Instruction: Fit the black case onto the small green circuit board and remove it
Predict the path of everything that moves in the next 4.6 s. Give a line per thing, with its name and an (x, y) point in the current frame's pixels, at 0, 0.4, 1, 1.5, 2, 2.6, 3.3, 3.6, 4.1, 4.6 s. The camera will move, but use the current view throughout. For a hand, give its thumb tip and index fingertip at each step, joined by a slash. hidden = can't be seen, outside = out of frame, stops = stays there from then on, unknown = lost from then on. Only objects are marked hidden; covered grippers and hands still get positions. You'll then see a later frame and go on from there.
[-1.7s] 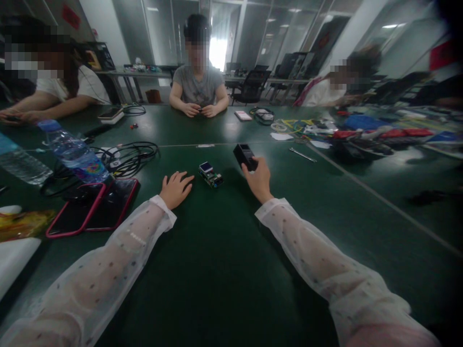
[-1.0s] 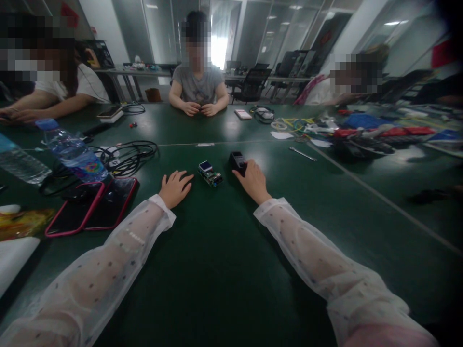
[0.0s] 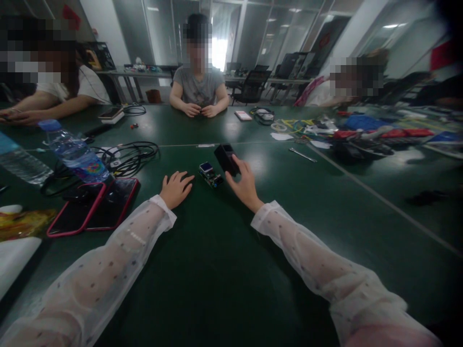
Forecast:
black plastic case: (226, 160) (214, 169) (209, 176) (209, 177) (209, 177) (208, 178) (208, 176) (210, 174) (235, 155) (239, 164)
right hand: (230, 173)/(233, 154) (219, 183)/(217, 164) (216, 189)/(210, 172) (216, 186)/(211, 174) (217, 185)/(210, 173) (216, 186)/(210, 172) (217, 185)/(211, 171) (218, 183)/(213, 168) (239, 167)/(242, 152) (240, 172)/(243, 159)

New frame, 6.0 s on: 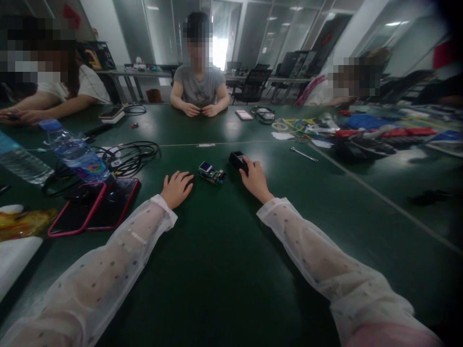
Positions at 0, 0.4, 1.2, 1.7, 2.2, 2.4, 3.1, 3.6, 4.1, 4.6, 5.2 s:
black plastic case: (239, 162) (238, 154) (213, 169) (211, 174) stops
left hand: (191, 184)/(194, 176) (191, 184)/(194, 177) (192, 184)/(194, 176) (192, 184)/(191, 165) (191, 183)/(194, 168) (191, 184)/(194, 166) (192, 184)/(195, 168) (191, 184)/(194, 177) stops
right hand: (242, 170)/(245, 157) (242, 166)/(247, 149) (221, 181)/(218, 164) (220, 184)/(214, 168) stops

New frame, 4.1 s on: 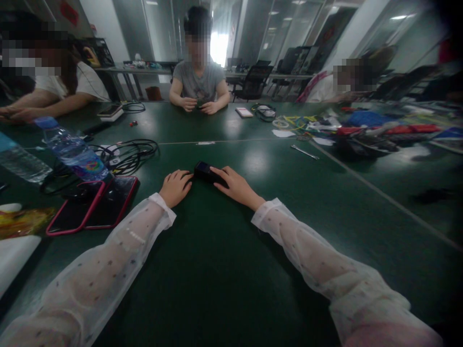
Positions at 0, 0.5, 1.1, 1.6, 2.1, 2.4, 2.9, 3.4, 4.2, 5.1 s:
black plastic case: (208, 173) (209, 173) (208, 173) (208, 173) (209, 171) (224, 154) (238, 161) (238, 160) (235, 160) (211, 171)
right hand: (216, 185)/(211, 167) (218, 183)/(213, 166) (217, 184)/(212, 168) (217, 185)/(212, 168) (219, 182)/(214, 165) (232, 170)/(233, 150) (239, 169)/(244, 157) (239, 169)/(244, 158) (238, 168)/(242, 156) (217, 179)/(214, 164)

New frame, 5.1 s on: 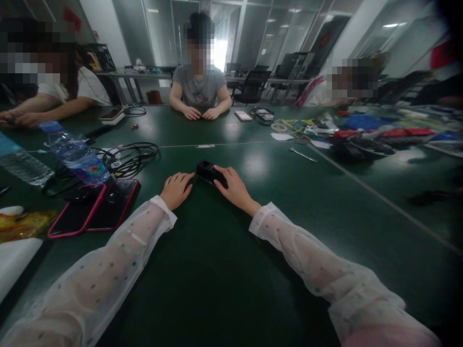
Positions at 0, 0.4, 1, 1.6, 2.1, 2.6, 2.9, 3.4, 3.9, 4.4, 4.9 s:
left hand: (191, 185)/(194, 175) (190, 185)/(192, 169) (191, 185)/(191, 169) (191, 185)/(193, 168) (190, 185)/(193, 168) (190, 185)/(193, 168) (190, 185)/(193, 168) (191, 185)/(193, 168) (191, 179)/(185, 166) (192, 185)/(187, 168) (193, 190)/(190, 170)
right hand: (217, 181)/(214, 167) (217, 183)/(217, 170) (214, 186)/(218, 175) (214, 188)/(217, 176) (214, 188)/(216, 171) (215, 187)/(217, 171) (215, 185)/(218, 171) (216, 185)/(219, 171) (216, 189)/(216, 175) (215, 193)/(213, 176) (218, 193)/(215, 174)

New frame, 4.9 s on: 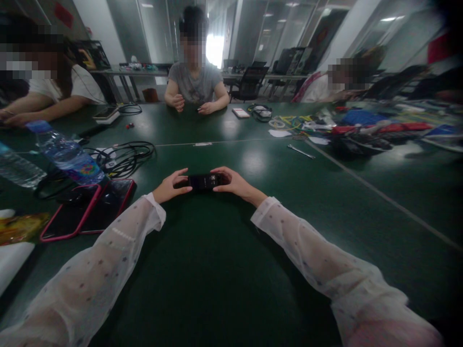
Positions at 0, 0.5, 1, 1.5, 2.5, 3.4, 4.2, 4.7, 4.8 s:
black plastic case: (207, 181) (207, 180) (207, 180) (207, 181) (211, 173) (239, 153) (237, 161) stops
left hand: (190, 189)/(187, 169) (190, 186)/(188, 171) (189, 183)/(189, 172) (188, 182)/(190, 174) (188, 182)/(189, 174) (191, 187)/(193, 178) stops
right hand: (215, 191)/(212, 173) (215, 190)/(213, 173) (215, 190)/(213, 173) (214, 190)/(212, 174) (213, 183)/(217, 165) (240, 164)/(249, 149) (239, 170)/(245, 158) stops

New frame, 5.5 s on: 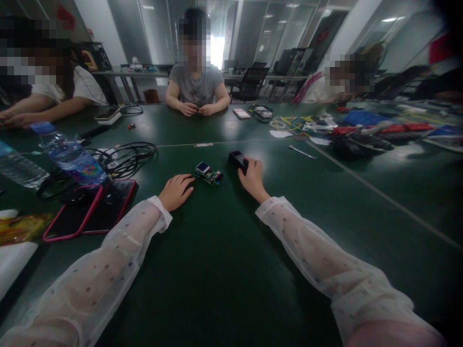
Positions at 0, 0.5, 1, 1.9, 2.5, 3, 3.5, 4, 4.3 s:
black plastic case: (239, 162) (238, 162) (222, 159) (209, 170) (209, 174) (209, 174) (206, 178) stops
right hand: (241, 170)/(245, 158) (242, 170)/(244, 158) (227, 171)/(230, 155) (216, 180)/(215, 166) (213, 186)/(217, 172) (213, 185)/(216, 173) (216, 186)/(211, 172) (213, 189)/(211, 173) (214, 185)/(214, 173)

